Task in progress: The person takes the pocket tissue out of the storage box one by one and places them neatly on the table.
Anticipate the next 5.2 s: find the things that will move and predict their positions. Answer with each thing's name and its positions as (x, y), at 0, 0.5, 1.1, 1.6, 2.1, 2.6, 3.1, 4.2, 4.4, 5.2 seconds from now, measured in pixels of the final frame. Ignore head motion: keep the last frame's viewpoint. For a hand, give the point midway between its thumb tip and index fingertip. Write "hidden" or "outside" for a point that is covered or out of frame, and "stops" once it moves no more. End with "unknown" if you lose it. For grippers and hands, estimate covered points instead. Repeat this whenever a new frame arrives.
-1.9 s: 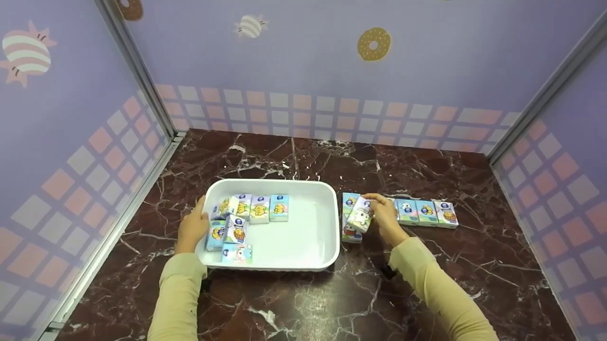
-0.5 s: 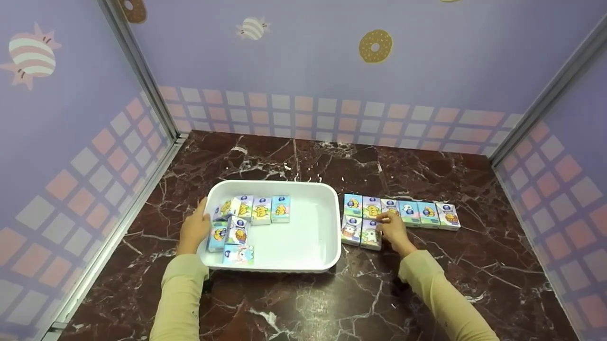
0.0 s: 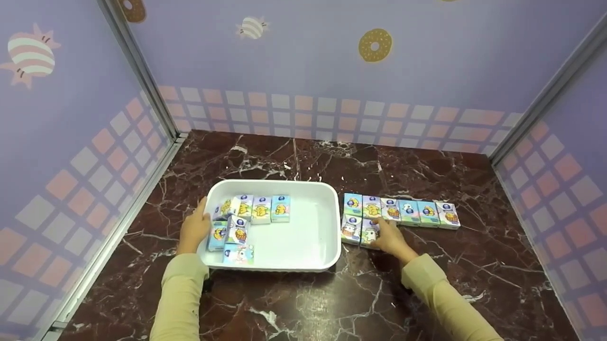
right hand: (369, 230) (363, 225) (342, 235) (340, 221) (317, 199) (298, 193) (295, 196) (294, 198) (294, 195) (281, 199)

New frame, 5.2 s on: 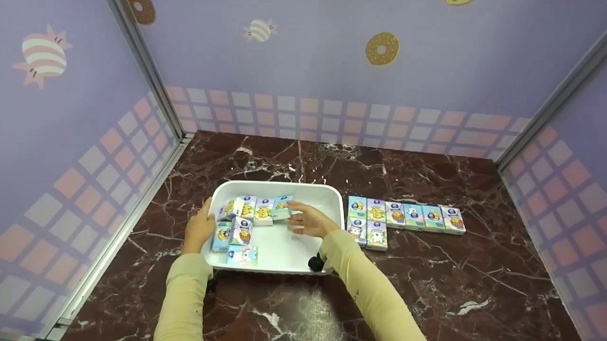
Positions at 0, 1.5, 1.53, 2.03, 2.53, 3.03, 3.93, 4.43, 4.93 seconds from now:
blue tissue pack with yellow cartoon: (282, 207) (310, 191) (311, 190) (327, 190) (364, 204) (389, 217) (395, 231) (397, 238) (397, 238)
right hand: (285, 201) (314, 192) (315, 190) (336, 193) (370, 209) (394, 222) unknown

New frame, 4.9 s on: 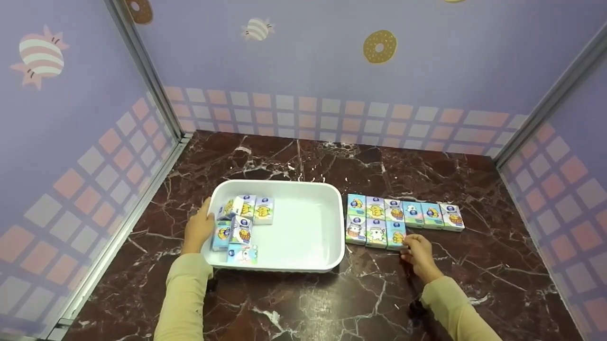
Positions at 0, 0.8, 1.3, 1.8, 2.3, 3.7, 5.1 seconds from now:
purple tissue pack with orange cartoon: (242, 230) (242, 230) (242, 230) (242, 230) (242, 230) (258, 231) (283, 232)
blue tissue pack with white and pink cartoon: (243, 253) (243, 253) (243, 253) (243, 253) (243, 253) (248, 255) (264, 255)
purple tissue pack with yellow cartoon: (264, 210) (264, 210) (264, 210) (264, 210) (264, 210) (283, 210) (302, 210)
purple tissue pack with yellow cartoon: (248, 207) (248, 207) (248, 207) (248, 207) (248, 207) (266, 207) (285, 208)
purple tissue pack with yellow cartoon: (229, 207) (229, 207) (229, 207) (229, 207) (229, 207) hidden (268, 208)
blue tissue pack with yellow and dark blue cartoon: (222, 235) (222, 235) (222, 235) (222, 235) (222, 235) (242, 233) (268, 232)
left hand: (207, 201) (206, 201) (207, 201) (207, 201) (209, 201) (252, 202) (260, 226)
right hand: (401, 235) (354, 210) (335, 208) (332, 213) stops

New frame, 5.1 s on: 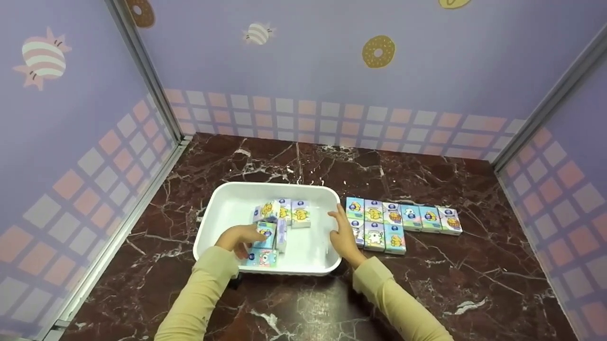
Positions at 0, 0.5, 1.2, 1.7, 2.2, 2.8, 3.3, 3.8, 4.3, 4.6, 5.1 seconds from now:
purple tissue pack with orange cartoon: (282, 235) (290, 234) (289, 235) (289, 235) (289, 235) (289, 235) (289, 235) (294, 240) (300, 230) (305, 225) (330, 213)
left hand: (259, 229) (259, 216) (215, 206) (209, 210) stops
right hand: (329, 220) (329, 220) (328, 220) (328, 220) (326, 217) (298, 213) (290, 229) (292, 234) (300, 222) (302, 210) (331, 201)

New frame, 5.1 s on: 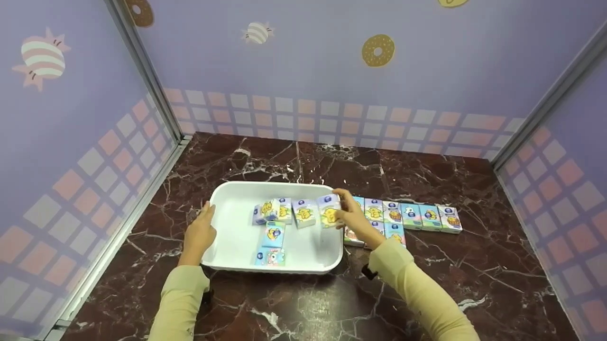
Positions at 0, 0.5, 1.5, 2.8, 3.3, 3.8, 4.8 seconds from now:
purple tissue pack with orange cartoon: (330, 211) (376, 216) (414, 234) (412, 238) stops
right hand: (331, 199) (378, 203) (422, 222) (414, 229) (400, 212) (359, 210) (280, 243)

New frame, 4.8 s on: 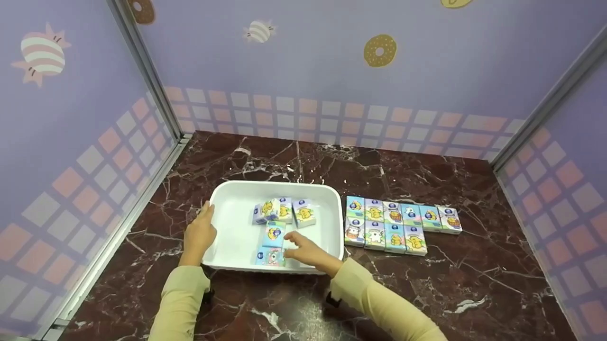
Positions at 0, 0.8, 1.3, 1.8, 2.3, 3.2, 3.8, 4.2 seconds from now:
blue tissue pack with white and pink cartoon: (270, 256) (269, 256) (271, 255) (279, 243) (310, 227) (396, 220) (428, 230) (437, 234)
right hand: (281, 242) (273, 250) (273, 246) (283, 232) (314, 218) (396, 221) (430, 228) (442, 235)

